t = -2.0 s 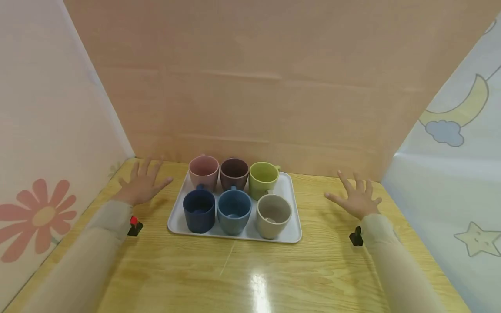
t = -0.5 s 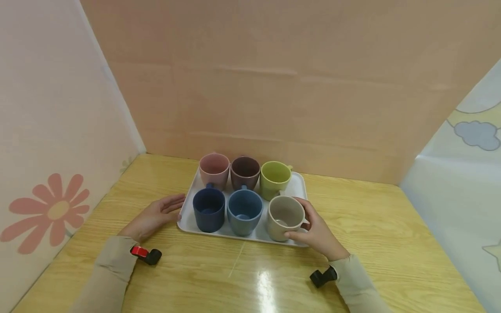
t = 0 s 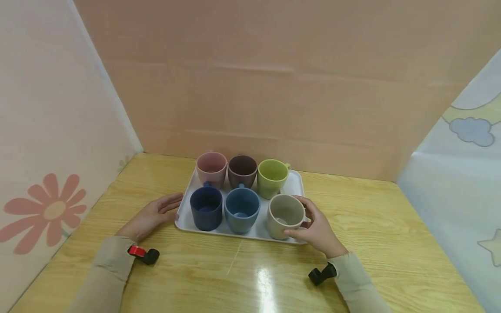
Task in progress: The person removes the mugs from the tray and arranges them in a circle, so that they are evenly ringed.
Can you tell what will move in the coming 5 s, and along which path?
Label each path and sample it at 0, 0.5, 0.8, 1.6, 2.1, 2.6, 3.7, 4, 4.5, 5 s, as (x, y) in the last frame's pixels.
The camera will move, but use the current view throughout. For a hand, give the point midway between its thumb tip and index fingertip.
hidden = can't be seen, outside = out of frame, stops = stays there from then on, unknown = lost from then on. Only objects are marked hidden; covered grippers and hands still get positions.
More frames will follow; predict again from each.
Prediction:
beige mug: (286, 217) (312, 205) (328, 192) (350, 178) (351, 177) stops
lime green mug: (272, 177) (272, 177) (272, 177) (272, 177) (272, 177) (272, 177) (273, 178) (273, 178) (274, 180) (294, 181)
right hand: (293, 216) (322, 204) (340, 190) (364, 174) (366, 174) (378, 173) (280, 176) (279, 175) (282, 176) (303, 177)

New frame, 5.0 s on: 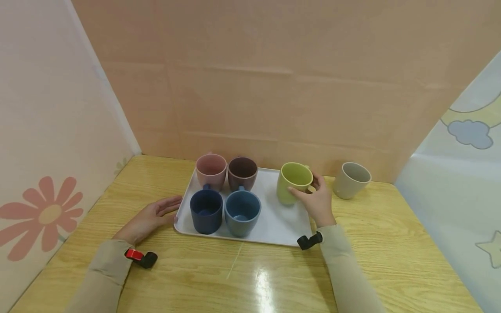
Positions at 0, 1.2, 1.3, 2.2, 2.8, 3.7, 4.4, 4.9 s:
lime green mug: (294, 183) (322, 187) (322, 188) (329, 190) stops
right hand: (303, 180) (332, 183) (332, 183) (344, 187) (336, 177) (264, 205) (249, 213) (246, 214)

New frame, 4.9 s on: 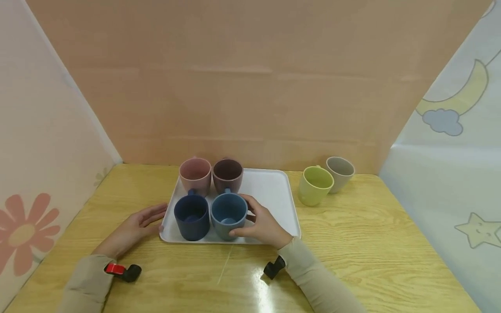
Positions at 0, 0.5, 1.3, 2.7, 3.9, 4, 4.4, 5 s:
light blue mug: (229, 216) (229, 216) (233, 217) (348, 179) (367, 194) (366, 194) stops
right hand: (234, 216) (234, 216) (237, 217) (359, 180) (381, 192) stops

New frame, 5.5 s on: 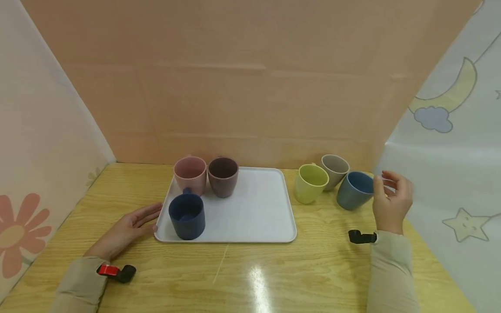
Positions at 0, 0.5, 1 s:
right hand: (387, 174) (340, 175) (284, 184)

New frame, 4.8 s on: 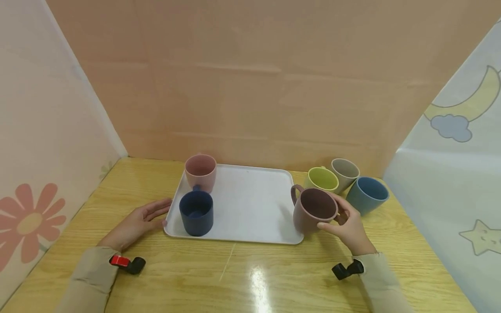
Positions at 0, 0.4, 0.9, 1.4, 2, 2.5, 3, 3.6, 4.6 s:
brown mug: (315, 211) (328, 217) (326, 218) (324, 214) stops
right hand: (327, 209) (342, 217) (340, 217) (337, 212) (339, 203) (355, 186) (302, 191) (232, 206) (196, 210)

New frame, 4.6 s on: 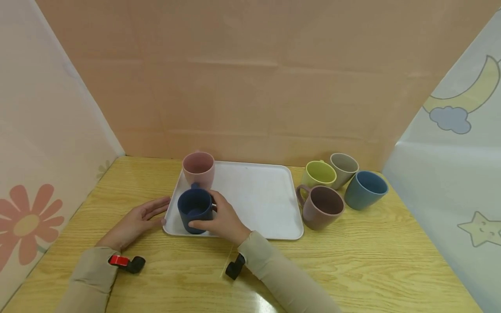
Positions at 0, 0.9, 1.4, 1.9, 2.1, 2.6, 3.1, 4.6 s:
navy blue mug: (195, 210) (204, 211) (222, 209) (250, 208) (268, 205) (318, 204) (363, 214) (352, 227)
right hand: (195, 208) (205, 209) (224, 206) (255, 206) (275, 204) (329, 202) (376, 210) (365, 225)

